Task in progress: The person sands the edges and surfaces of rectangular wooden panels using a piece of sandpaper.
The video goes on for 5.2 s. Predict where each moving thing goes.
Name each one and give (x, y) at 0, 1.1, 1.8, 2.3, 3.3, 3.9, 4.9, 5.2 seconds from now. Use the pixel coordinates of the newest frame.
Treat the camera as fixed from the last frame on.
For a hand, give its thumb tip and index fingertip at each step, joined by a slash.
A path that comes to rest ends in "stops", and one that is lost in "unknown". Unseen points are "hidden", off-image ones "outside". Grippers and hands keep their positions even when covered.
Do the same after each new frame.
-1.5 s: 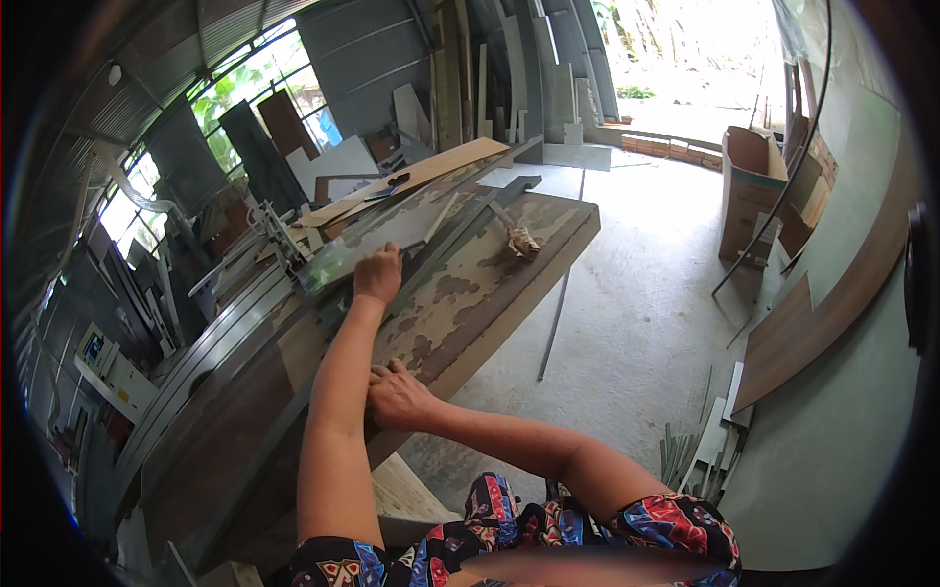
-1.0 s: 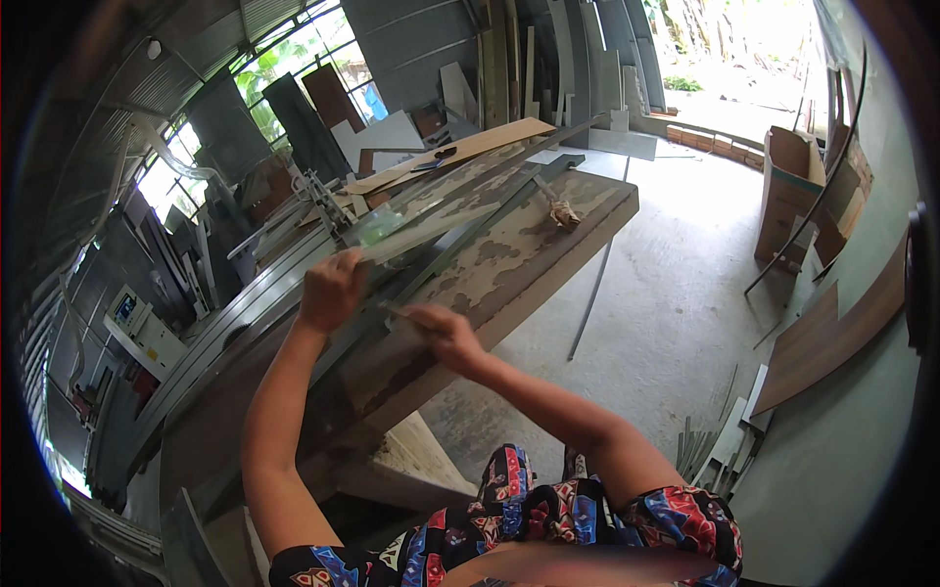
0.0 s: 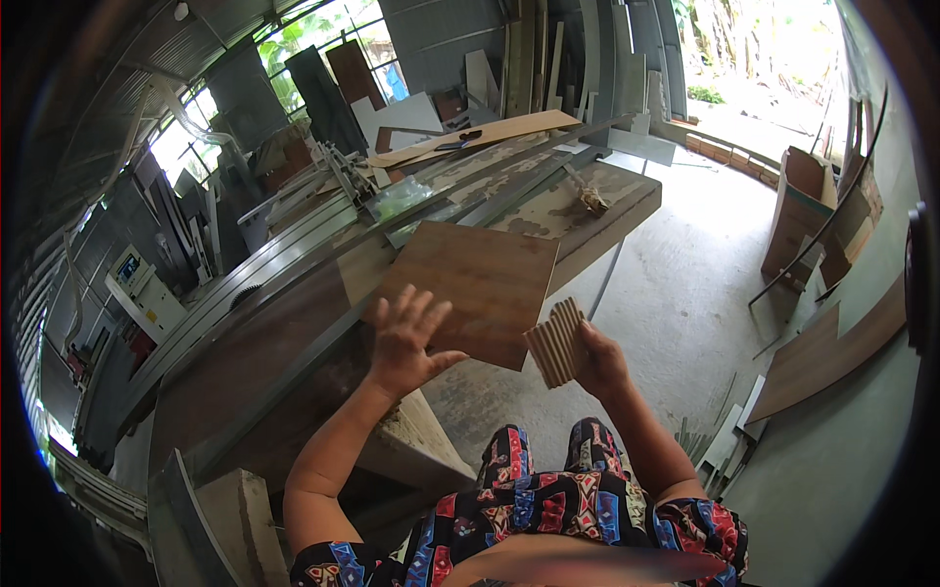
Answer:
square brown wooden panel: (470, 289) (508, 308) (642, 410) (622, 428) (621, 432) (629, 431) stops
ribbed piece of sandpaper: (555, 343) (589, 342) (702, 433) (657, 443) (666, 437) (665, 419) (629, 438) (666, 458)
left hand: (459, 349)/(440, 304) (435, 297)/(433, 311) (606, 398)/(620, 400) (597, 421)/(609, 426) (589, 444)/(600, 444) (607, 447)/(614, 437) (607, 456)/(620, 439) (602, 457)/(616, 438)
right hand: (588, 322)/(558, 314) (605, 325)/(590, 317) (717, 420)/(706, 412) (656, 451)/(656, 435) (663, 441)/(665, 424) (661, 420)/(661, 405) (625, 460)/(629, 439) (657, 466)/(663, 448)

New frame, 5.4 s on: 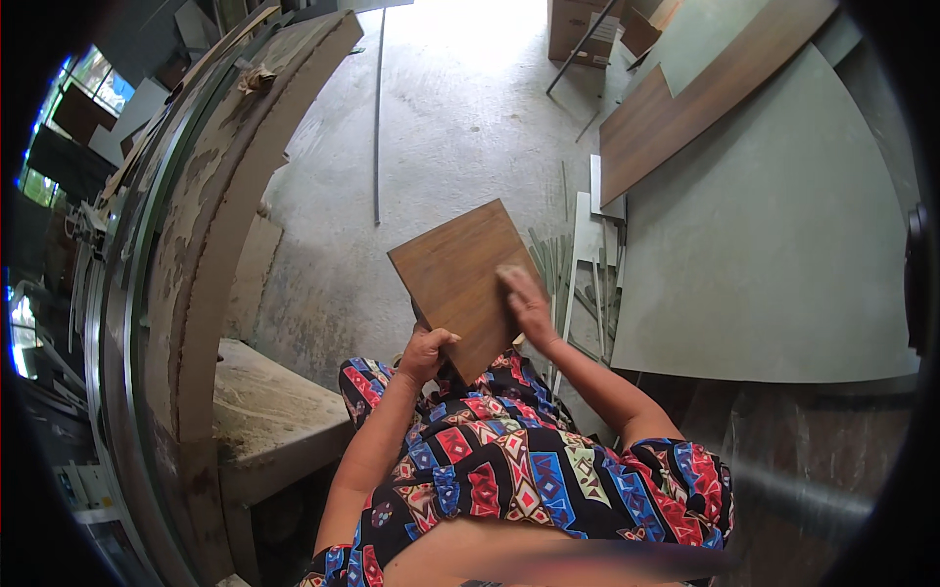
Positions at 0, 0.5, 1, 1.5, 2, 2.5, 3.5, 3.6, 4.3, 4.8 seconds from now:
ribbed piece of sandpaper: (510, 280) (462, 215) (502, 306) (456, 240) (511, 270) (489, 313) (504, 226) (504, 247) (520, 283) (449, 271)
left hand: (453, 337)/(454, 305) (445, 337)/(446, 312) (436, 338)/(443, 330) (443, 343)/(445, 307) (438, 340)/(441, 312) (434, 339)/(441, 316) (451, 343)/(453, 308) (451, 343)/(453, 308) (439, 340)/(443, 310) (441, 343)/(442, 307)
right hand: (509, 299)/(505, 274) (456, 239)/(453, 215) (504, 336)/(492, 313) (460, 274)/(452, 245) (508, 295)/(508, 269) (493, 345)/(483, 311) (493, 245)/(507, 213) (492, 269)/(507, 235) (514, 303)/(516, 279) (464, 301)/(456, 275)

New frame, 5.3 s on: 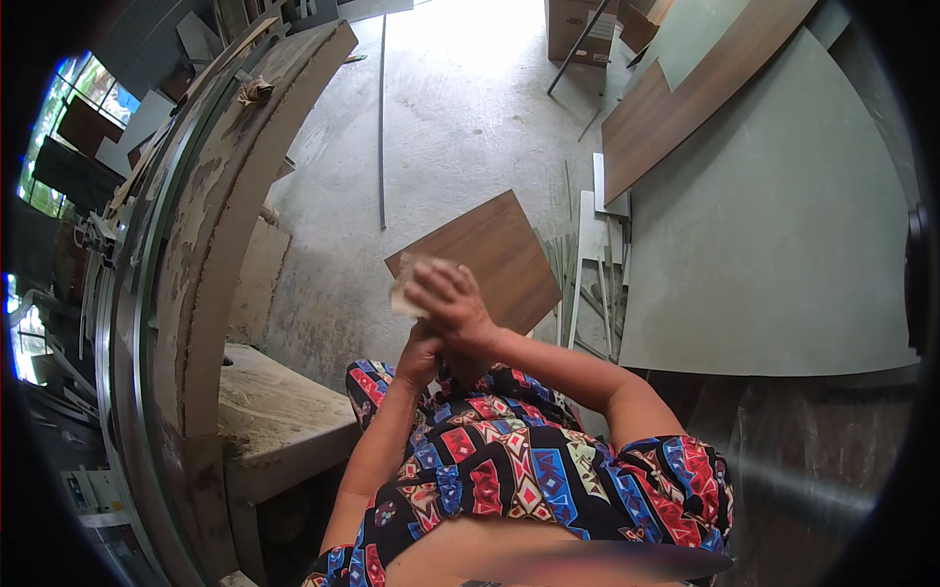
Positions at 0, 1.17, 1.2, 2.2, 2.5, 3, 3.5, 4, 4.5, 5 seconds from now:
square brown wooden panel: (476, 280) (502, 288) (498, 287) (468, 295) (472, 293) (469, 295) (478, 299) stops
ribbed piece of sandpaper: (413, 285) (577, 199) (579, 200) (532, 260) (459, 360) (520, 261) (465, 242) (470, 328) (480, 232) (466, 322)
left hand: (451, 343)/(457, 315) (444, 315)/(441, 285) (435, 310)/(416, 282) (436, 323)/(447, 315) (431, 322)/(444, 316) (441, 331)/(453, 319) (447, 341)/(451, 337) (448, 341)/(451, 341) (450, 341)/(450, 340) (449, 343)/(459, 333)
right hand: (436, 305)/(420, 278) (589, 213)/(560, 204) (590, 214)/(562, 205) (545, 285)/(527, 260) (487, 379)/(461, 361) (533, 283)/(526, 260) (467, 262)/(464, 244) (478, 349)/(466, 320) (479, 252)/(477, 228) (478, 350)/(458, 326)

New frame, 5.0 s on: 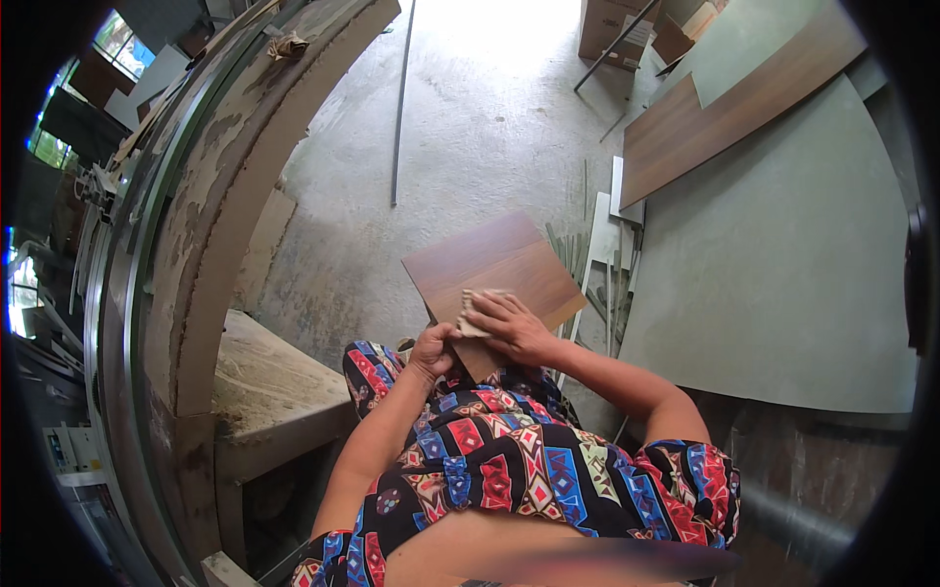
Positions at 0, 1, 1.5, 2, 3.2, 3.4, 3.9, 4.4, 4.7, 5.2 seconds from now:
ribbed piece of sandpaper: (477, 311) (513, 248) (437, 284) (500, 308) (498, 239) (434, 268) (502, 240) (510, 319) (539, 313) (520, 273)
left hand: (455, 331)/(466, 321) (457, 327)/(459, 325) (457, 330)/(463, 317) (453, 329)/(457, 327) (449, 329)/(451, 329) (449, 331)/(457, 324) (448, 334)/(451, 328) (444, 331)/(446, 331) (451, 329)/(460, 319) (407, 275)/(441, 261)
right hand: (487, 341)/(469, 315) (513, 265)/(509, 242) (449, 302)/(434, 277) (500, 333)/(494, 304) (491, 254)/(500, 232) (439, 288)/(438, 256) (496, 257)/(499, 233) (513, 346)/(507, 310) (535, 344)/(533, 305) (533, 286)/(529, 268)

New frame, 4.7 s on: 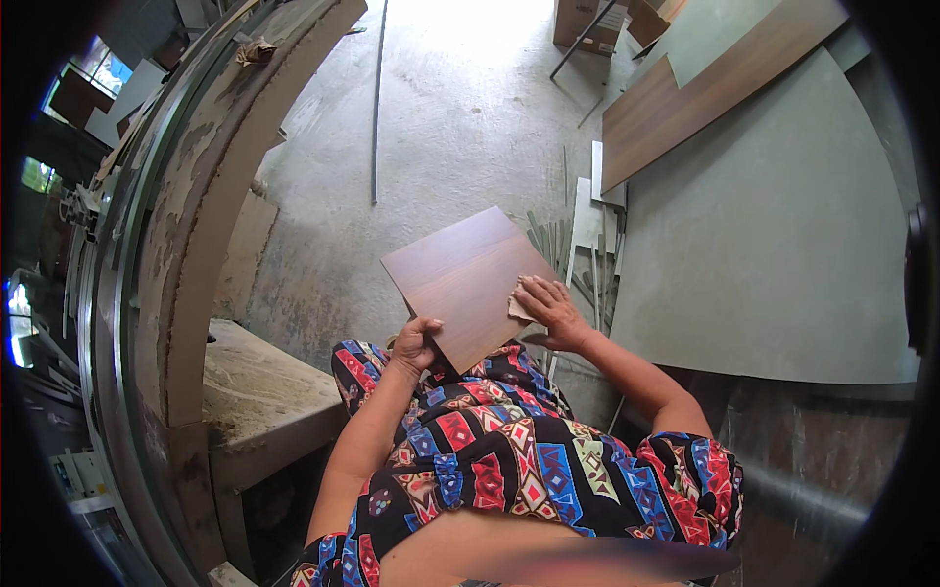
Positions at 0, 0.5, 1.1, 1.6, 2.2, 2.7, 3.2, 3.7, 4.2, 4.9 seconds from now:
square brown wooden panel: (470, 285) (471, 262) (438, 230) (424, 253) (428, 258) (443, 262) (405, 247) (398, 256) (413, 233) (130, 368)
ribbed piece of sandpaper: (524, 301) (501, 261) (502, 221) (502, 190) (443, 173) (361, 242) (408, 278) (445, 237) (568, 191) (424, 268)
left hand: (437, 323)/(445, 312) (388, 271)/(422, 255) (388, 271)/(408, 254) (391, 297)/(400, 279) (392, 319)/(404, 300) (403, 315)/(409, 298) (372, 290)/(384, 274) (369, 289)/(380, 271) (369, 256)/(390, 239) (116, 433)/(120, 398)
right hand: (523, 332)/(518, 293) (514, 274)/(509, 256) (502, 194)/(497, 194) (509, 196)/(501, 196) (442, 201)/(430, 178) (378, 276)/(357, 245) (421, 310)/(405, 281) (455, 267)/(444, 232) (571, 208)/(560, 202) (436, 250)/(433, 257)

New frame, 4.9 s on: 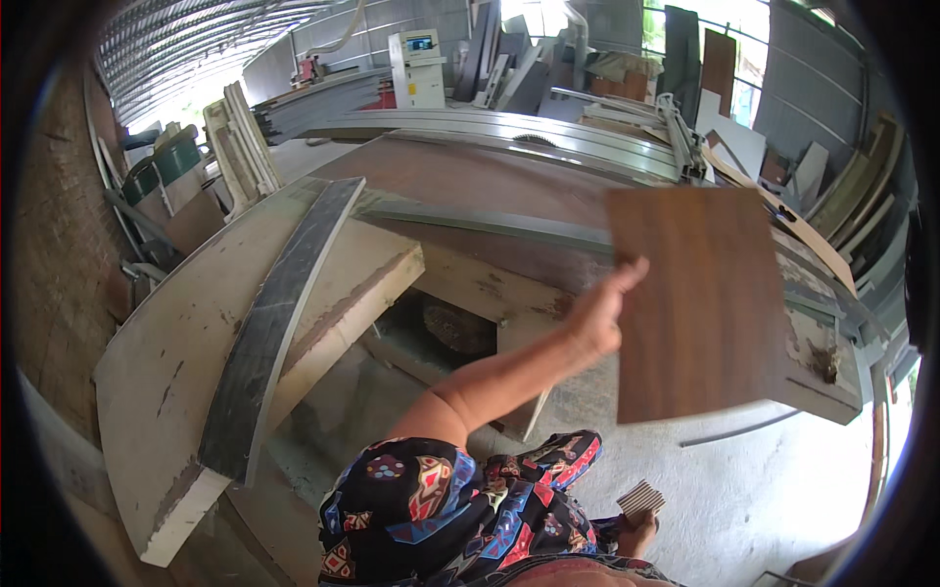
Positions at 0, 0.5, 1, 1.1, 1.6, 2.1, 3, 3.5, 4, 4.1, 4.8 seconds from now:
square brown wooden panel: (695, 301) (406, 174) (314, 205) (313, 211) (310, 218) (306, 223) (304, 224) (332, 225) (359, 220) stops
long grey-green strip: (595, 239) (595, 239) (595, 239) (595, 239) (595, 239) (595, 239) (595, 239) (595, 239) (595, 239) (595, 239) (651, 255)
left hand: (643, 255)/(657, 262) (353, 188)/(363, 183) (273, 220)/(286, 210) (272, 219)/(283, 208) (267, 232)/(275, 247) (279, 221)/(261, 268) (294, 212)/(251, 238) (309, 196)/(271, 201) (568, 226)/(568, 198) (599, 245)/(598, 213) (621, 257)/(614, 222)
right hand: (655, 512)/(647, 508) (650, 493)/(640, 490) (649, 484)/(640, 483) (648, 483)/(639, 482) (647, 478)/(639, 478) (644, 475)/(639, 476) (642, 470)/(638, 471) (633, 500)/(636, 500) (629, 498)/(629, 494) (636, 500)/(631, 494) (638, 501)/(633, 497)

